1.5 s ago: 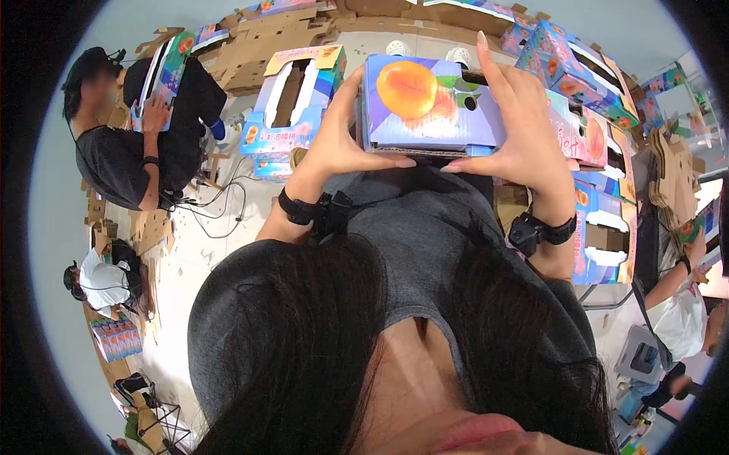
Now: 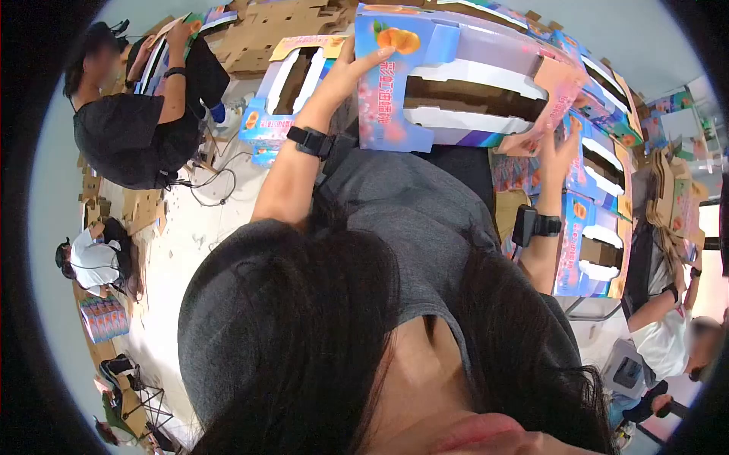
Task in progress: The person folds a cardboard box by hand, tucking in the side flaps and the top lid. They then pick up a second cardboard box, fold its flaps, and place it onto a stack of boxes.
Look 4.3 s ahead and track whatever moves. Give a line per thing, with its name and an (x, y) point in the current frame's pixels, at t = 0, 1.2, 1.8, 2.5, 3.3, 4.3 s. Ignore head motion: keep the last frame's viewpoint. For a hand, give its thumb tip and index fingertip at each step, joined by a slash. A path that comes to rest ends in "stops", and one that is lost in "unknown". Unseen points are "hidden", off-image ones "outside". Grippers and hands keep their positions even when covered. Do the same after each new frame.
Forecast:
colorful peach-print cardboard box: (465, 89) (455, 67) (426, 106) (427, 109) (425, 103) (428, 102)
left hand: (388, 50)/(373, 32) (382, 88)/(362, 66) (369, 81)/(346, 30) (441, 155)/(436, 90) (300, 64)/(296, 52) (348, 121)/(318, 74)
right hand: (542, 124)/(577, 118) (522, 132)/(547, 130) (501, 141)/(527, 132) (497, 99)/(538, 59) (467, 123)/(475, 122) (452, 124)/(466, 124)

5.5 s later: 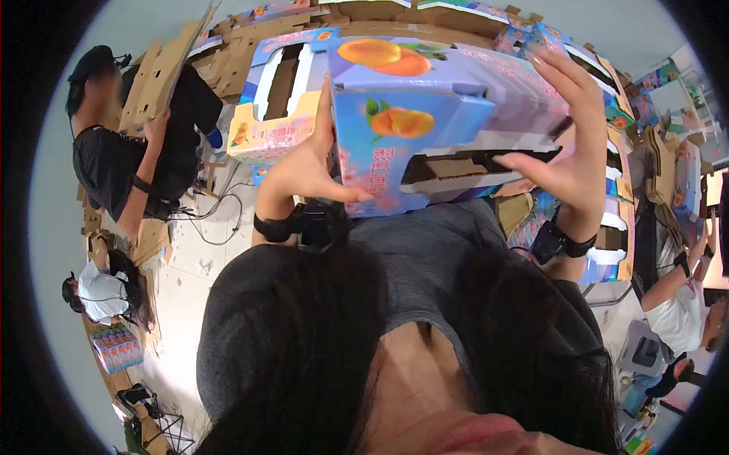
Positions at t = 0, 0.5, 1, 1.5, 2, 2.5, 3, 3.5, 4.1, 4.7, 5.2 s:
colorful peach-print cardboard box: (447, 125) (463, 129) (459, 132) (454, 130) (438, 116) (427, 107) (504, 71) (497, 89) (472, 82) (478, 82) (484, 86)
left hand: (364, 200)/(338, 93) (365, 214)/(347, 107) (370, 210)/(336, 78) (384, 158)/(345, 64) (281, 137)/(270, 83) (240, 150)/(242, 98) (327, 194)/(310, 88) (396, 192)/(374, 98) (388, 179)/(366, 99) (388, 186)/(371, 102) (393, 194)/(366, 97)
right hand: (506, 143)/(535, 61) (480, 173)/(478, 52) (471, 175)/(464, 55) (464, 148)/(507, 42) (610, 155)/(581, 125) (517, 165)/(499, 137) (638, 115)/(609, 65) (589, 124)/(577, 86) (523, 179)/(518, 119) (508, 178)/(507, 135) (508, 179)/(505, 144)

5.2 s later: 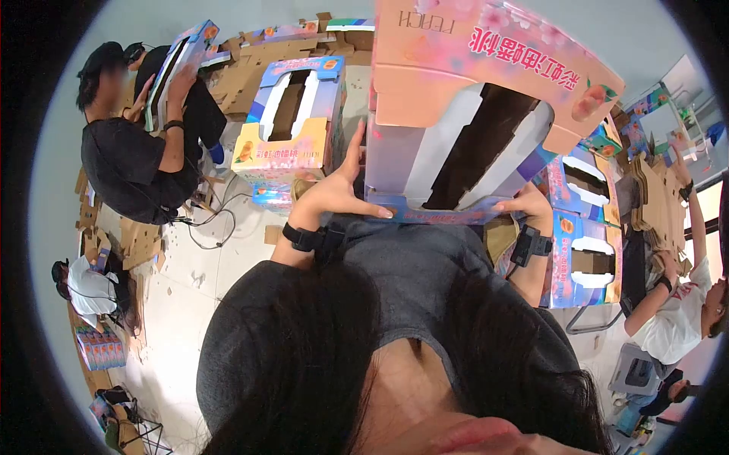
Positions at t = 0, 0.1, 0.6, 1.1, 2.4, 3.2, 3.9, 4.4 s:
colorful peach-print cardboard box: (473, 119) (476, 120) (483, 125) (500, 132) (498, 132) (503, 137) (465, 112) (494, 127)
left hand: (385, 217)/(366, 126) (386, 219)/(366, 124) (390, 219)/(370, 131) (407, 228)/(390, 129) (402, 227)/(386, 129) (398, 227)/(387, 129) (392, 195)/(380, 133) (399, 179)/(398, 131)
right hand: (494, 206)/(492, 173) (495, 208)/(492, 175) (500, 210)/(492, 176) (510, 209)/(503, 177) (549, 158)/(530, 151) (545, 154)/(528, 146) (533, 153)/(516, 146) (535, 162)/(523, 153)

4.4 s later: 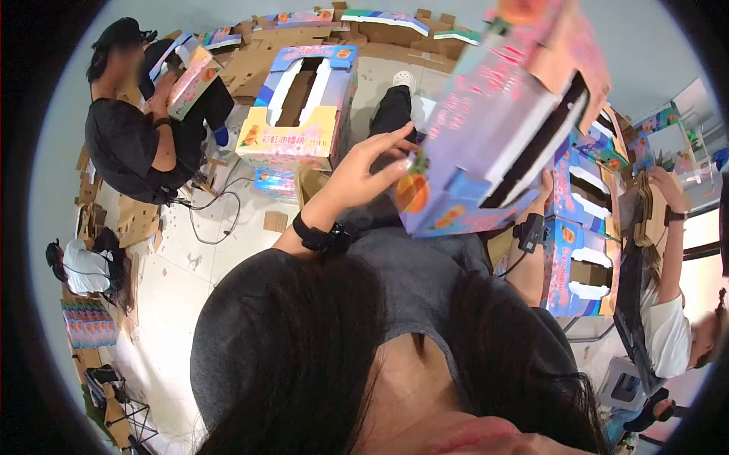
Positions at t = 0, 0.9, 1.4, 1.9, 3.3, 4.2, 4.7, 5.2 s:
colorful peach-print cardboard box: (507, 131) (536, 153) (517, 126) (472, 113) (427, 120) (429, 133) (441, 138) (432, 155)
left hand: (409, 175)/(411, 126) (466, 189)/(475, 172) (454, 178)/(458, 167) (425, 162)/(442, 135) (372, 83)/(390, 99) (394, 142)/(414, 154) (388, 230)/(433, 183) (397, 177)/(438, 112)
right hand: (543, 169)/(532, 159) (545, 175)/(531, 166) (546, 164)/(529, 150) (522, 145)/(499, 151) (508, 147)/(500, 153) (491, 206)/(526, 141) (514, 206)/(538, 156) (502, 208)/(522, 158)

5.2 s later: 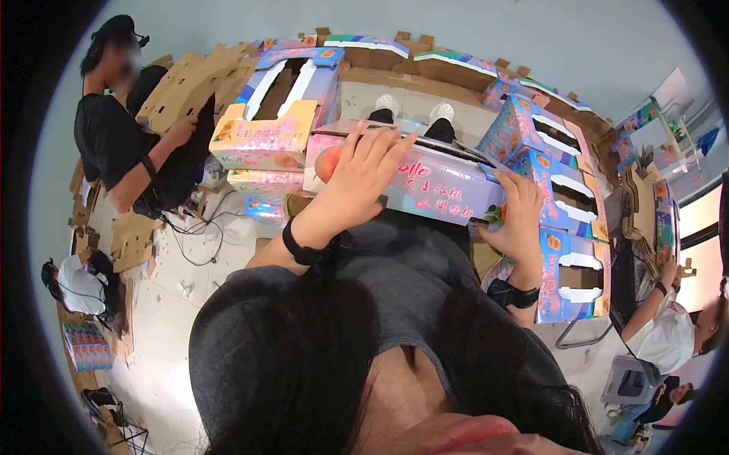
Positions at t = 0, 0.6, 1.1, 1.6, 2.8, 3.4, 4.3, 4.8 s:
colorful peach-print cardboard box: (412, 176) (414, 176) (416, 218) (548, 174) (571, 188) stops
left hand: (381, 199)/(414, 136) (366, 200)/(394, 139) (348, 227)/(372, 154) (366, 193)/(346, 109) (358, 216)/(373, 202) (362, 211)/(376, 199) (347, 199)/(359, 187) (333, 177)/(341, 163)
right hand: (483, 222)/(498, 172) (509, 219)/(583, 184) (506, 282)/(562, 226) (581, 270)/(649, 252) (533, 193)/(547, 170) (518, 182)/(535, 164) (466, 205)/(463, 206) (472, 213)/(465, 211)

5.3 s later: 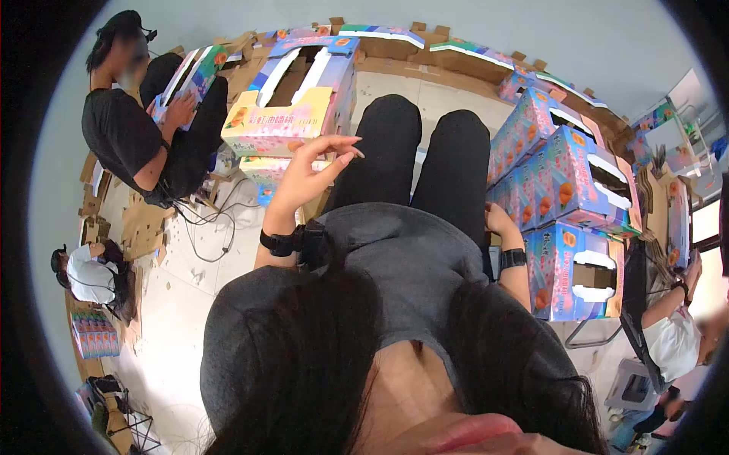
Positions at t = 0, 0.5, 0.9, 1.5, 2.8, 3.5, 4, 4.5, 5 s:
colorful peach-print cardboard box: (292, 91) (292, 91) (295, 85) (320, 27) (440, 116) (442, 124) (453, 127) (463, 110) (454, 115)
left hand: (349, 157)/(357, 142) (323, 111)/(312, 82) (317, 90)/(288, 100) (318, 83)/(291, 80) (431, 153)/(439, 133) (420, 157)/(427, 125) (402, 79)/(437, 83) (390, 79)/(418, 62) (373, 90)/(404, 71)
right hand: (479, 211)/(476, 207) (482, 217)/(477, 210) (481, 218)/(477, 212) (506, 189)/(506, 178) (473, 155)/(489, 150) (468, 166)/(485, 164) (472, 178)/(488, 172) (473, 184)/(493, 179) (464, 174)/(482, 163)

